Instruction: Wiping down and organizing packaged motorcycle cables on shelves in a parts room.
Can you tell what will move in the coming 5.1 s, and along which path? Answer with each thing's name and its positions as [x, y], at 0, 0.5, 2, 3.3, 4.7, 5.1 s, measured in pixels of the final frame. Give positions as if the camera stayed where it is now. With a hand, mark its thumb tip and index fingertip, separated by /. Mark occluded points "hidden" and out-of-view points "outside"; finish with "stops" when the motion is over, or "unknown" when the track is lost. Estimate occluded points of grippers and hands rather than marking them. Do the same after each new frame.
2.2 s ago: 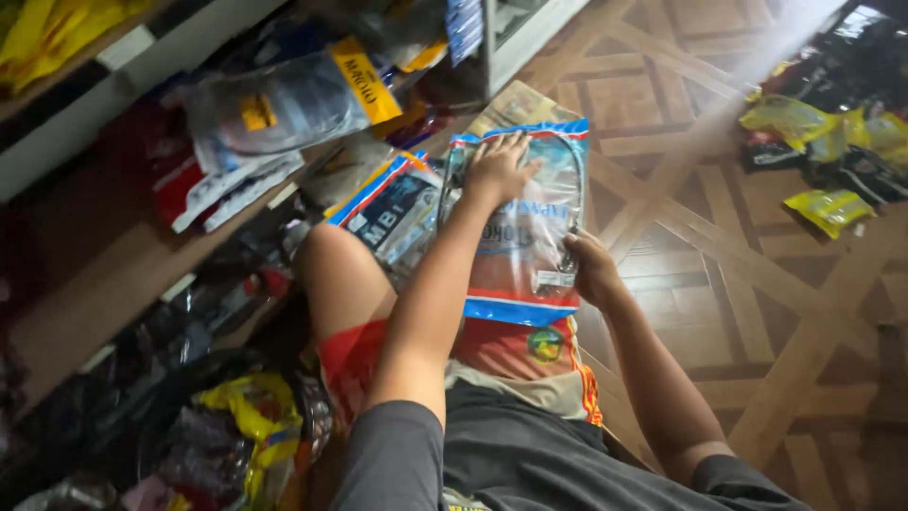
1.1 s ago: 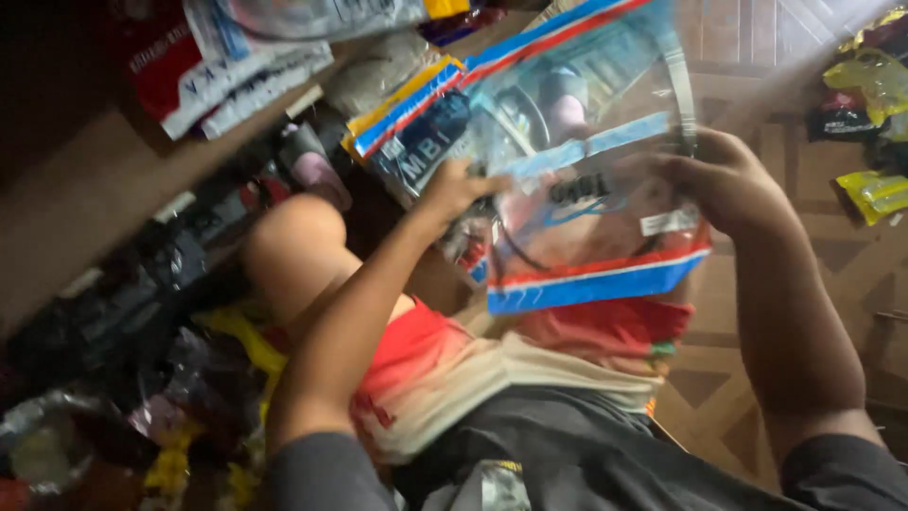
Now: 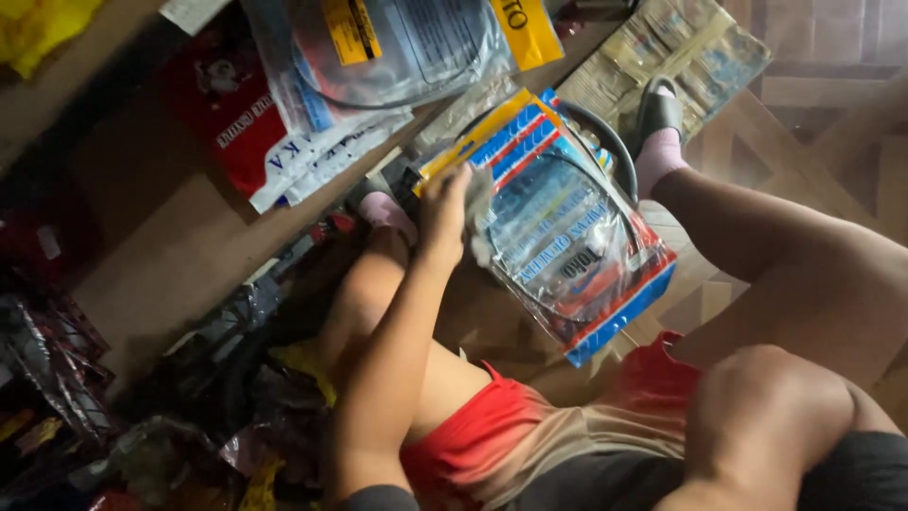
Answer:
clear Makoto cable packet with yellow header: [404, 43] [389, 52] [593, 99] [624, 95] [598, 59] [623, 73]
grey-brown wiping cloth: [477, 213] [440, 157] [508, 224] hidden [455, 129] [458, 153]
left hand: [465, 169]/[472, 169] [402, 96]/[414, 110] [511, 157]/[507, 163] [358, 164]/[424, 150] [434, 138]/[423, 82] [424, 125]/[447, 112]
right hand: [512, 371]/[495, 343] [629, 311]/[614, 290] [516, 235]/[504, 213] [695, 164]/[657, 139] [615, 187]/[600, 104] [634, 184]/[635, 101]

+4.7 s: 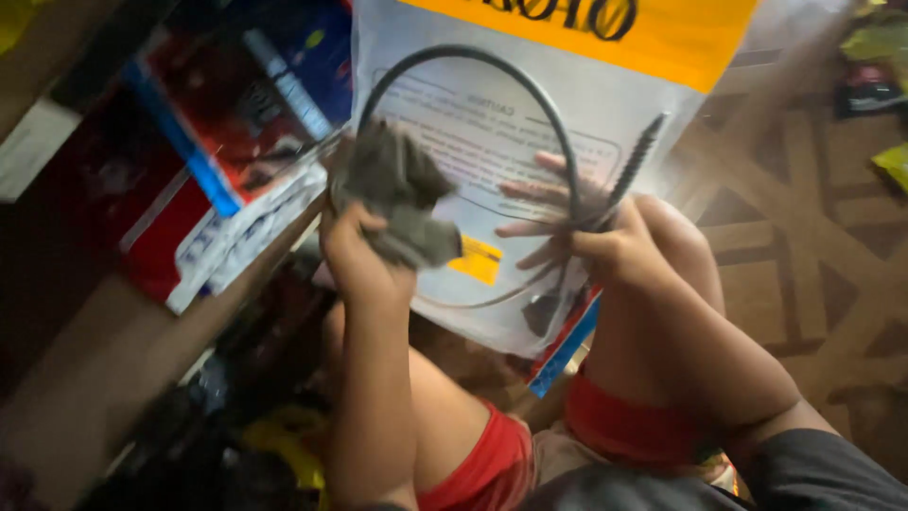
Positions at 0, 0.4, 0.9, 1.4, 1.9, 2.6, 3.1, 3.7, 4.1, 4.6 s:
clear Makoto cable packet with yellow header: [518, 149] [556, 145] [534, 151] [491, 181] [480, 181] [491, 167] [579, 119] [515, 179] [504, 190] [553, 178]
grey-brown wiping cloth: [397, 196] [409, 209] [391, 201] [330, 177] [463, 155] [553, 209] [542, 238] [367, 164] [429, 150] [427, 157]
left hand: [376, 211]/[356, 152] [368, 188]/[390, 169] [390, 229]/[393, 214] [369, 178]/[380, 167] [510, 224]/[511, 157] [585, 273]/[606, 211] [556, 295]/[584, 248] [382, 178]/[346, 123] [473, 220]/[438, 125] [456, 188]/[427, 127]
right hand: [566, 242]/[540, 153] [586, 230]/[576, 142] [559, 247]/[543, 171] [564, 272]/[523, 222] [553, 285]/[511, 249] [553, 305]/[543, 303] [691, 195]/[671, 90] [660, 239]/[594, 193] [576, 298]/[539, 241] [670, 257]/[635, 197]

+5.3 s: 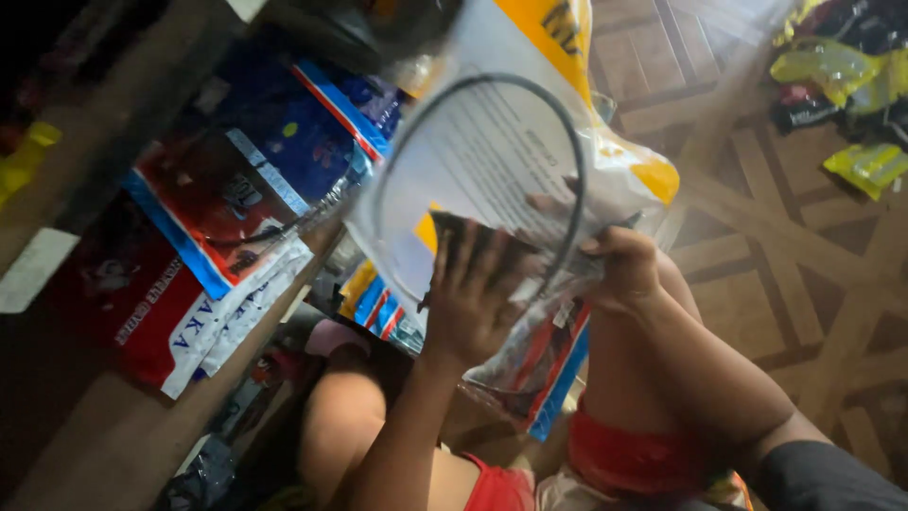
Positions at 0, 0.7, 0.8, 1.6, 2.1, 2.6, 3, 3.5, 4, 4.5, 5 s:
clear Makoto cable packet with yellow header: [497, 177] [488, 197] [508, 183] [524, 195] [476, 232] [465, 332] [453, 280] [519, 213] [485, 252] [463, 276] [432, 279]
grey-brown wiping cloth: [482, 258] [500, 268] [474, 255] [408, 270] [369, 279] [328, 257] [465, 253] [393, 244] [434, 321] [465, 381] [459, 347]
left hand: [523, 299]/[529, 253] [537, 314]/[541, 264] [506, 285]/[502, 237] [459, 283]/[452, 248] [392, 280]/[386, 262] [349, 262]/[320, 235] [505, 303]/[502, 248] [379, 255]/[386, 245] [451, 330]/[448, 323] [487, 350]/[484, 352] [498, 343]/[472, 341]
right hand: [605, 244]/[562, 184] [563, 271]/[526, 232] [599, 260]/[560, 205] [555, 281]/[535, 200] [593, 282]/[545, 207] [523, 396]/[448, 324] [523, 353]/[492, 319] [583, 246]/[556, 198] [560, 235]/[553, 194] [526, 255]/[504, 216] [491, 247]/[481, 216]

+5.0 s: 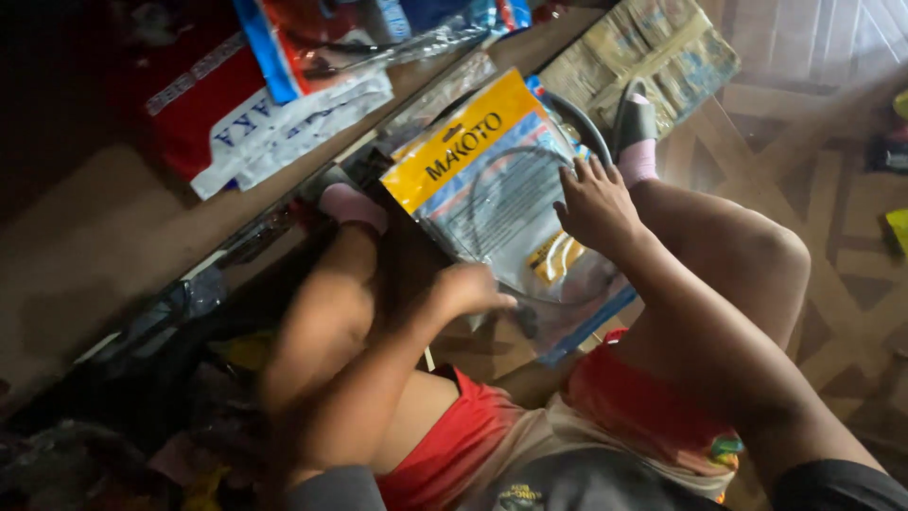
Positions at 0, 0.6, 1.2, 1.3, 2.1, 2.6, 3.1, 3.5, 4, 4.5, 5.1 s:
clear Toko cable packet with blue and red edges: [369, 21] [392, 10] [555, 118] [555, 162] [535, 195] [550, 200] [551, 183] [544, 205] [511, 214] [628, 126] [661, 137]
grey-brown wiping cloth: [477, 292] [510, 231] [416, 143] [430, 145] [588, 158] [541, 98] [565, 84] [556, 100] [563, 123] [610, 226] [507, 169]
left hand: [509, 303]/[479, 291] [499, 208]/[505, 207] [441, 138]/[429, 119] [450, 133]/[441, 105] [592, 224]/[629, 188] [573, 151]/[590, 102] [618, 157]/[607, 76] [586, 164]/[602, 104] [590, 177]/[612, 122] [607, 279]/[643, 252] [537, 206]/[549, 146]
right hand: [557, 205]/[562, 168] [436, 66]/[420, 34] [704, 31]/[695, 48] [670, 110]/[674, 118] [597, 250]/[580, 192] [586, 269]/[569, 186] [581, 259]/[566, 197] [568, 272]/[556, 195] [543, 276]/[528, 230] [691, 213]/[693, 126] [705, 226]/[742, 140]

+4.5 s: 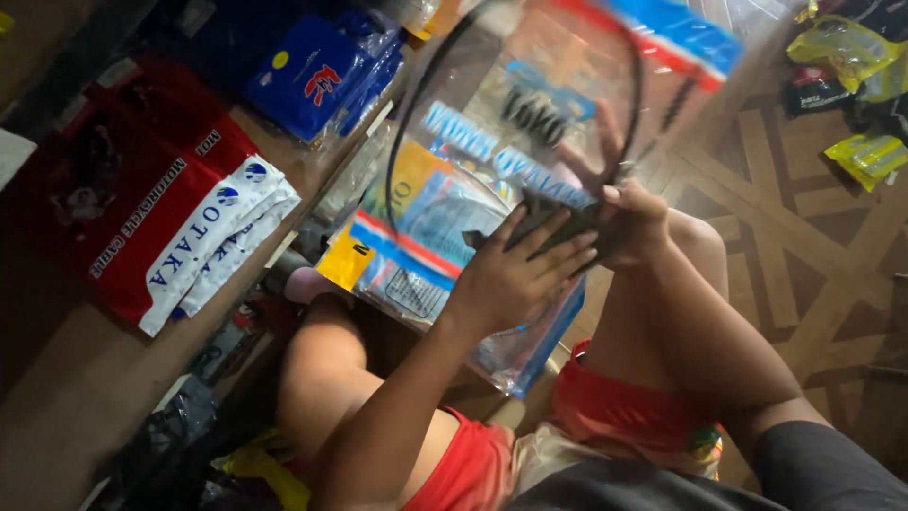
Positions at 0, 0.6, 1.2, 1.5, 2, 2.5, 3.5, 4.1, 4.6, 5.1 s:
clear Toko cable packet with blue and red edges: [518, 142] [551, 142] [476, 258] [500, 183] [540, 157] [476, 229] [460, 219] [542, 148] [488, 218] [486, 185]
grey-brown wiping cloth: [550, 230] [429, 214] [396, 199] [443, 208] [502, 239] [430, 177] [475, 186] [488, 212] [432, 197] [485, 165]
left hand: [566, 282]/[590, 246] [470, 238]/[460, 180] [439, 199]/[397, 134] [497, 245]/[474, 179] [540, 290]/[542, 226] [501, 201]/[460, 132] [525, 226]/[514, 164] [538, 239]/[530, 178] [449, 170]/[412, 123] [524, 203]/[508, 125]
right hand: [613, 199]/[591, 113] [634, 205]/[637, 114] [552, 281]/[484, 243] [574, 224]/[522, 173] [620, 177]/[601, 134] [559, 276]/[507, 248] [543, 210]/[508, 239] [662, 147]/[616, 105] [567, 211]/[506, 181] [538, 225]/[499, 209]

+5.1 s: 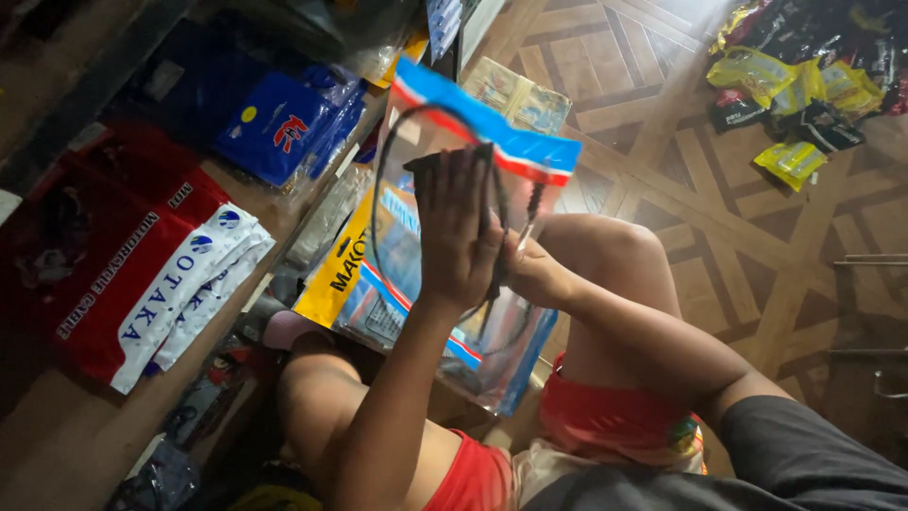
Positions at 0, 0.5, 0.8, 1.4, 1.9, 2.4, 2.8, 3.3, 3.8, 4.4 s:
clear Toko cable packet with blue and red edges: [461, 213] [469, 183] [491, 170] [503, 164] [515, 152] [417, 228] [445, 292] [447, 276] [452, 275] [457, 275]
grey-brown wiping cloth: [454, 192] [453, 204] [447, 218] [442, 206] [488, 188] [410, 261] [430, 382] [401, 394] [419, 373] [424, 363]
left hand: [492, 222]/[471, 154] [482, 220]/[456, 158] [456, 203]/[439, 169] [470, 203]/[445, 157] [538, 242]/[483, 152] [392, 242]/[378, 226] [412, 345]/[406, 361] [389, 332]/[384, 368] [411, 329]/[421, 335] [420, 326]/[427, 315]
right hand: [512, 245]/[476, 235] [522, 254]/[486, 204] [539, 231]/[514, 176] [566, 218]/[530, 165] [562, 221]/[499, 219] [478, 261]/[462, 195] [526, 243]/[523, 231] [522, 268]/[523, 254] [471, 230]/[487, 215] [470, 232]/[477, 225]

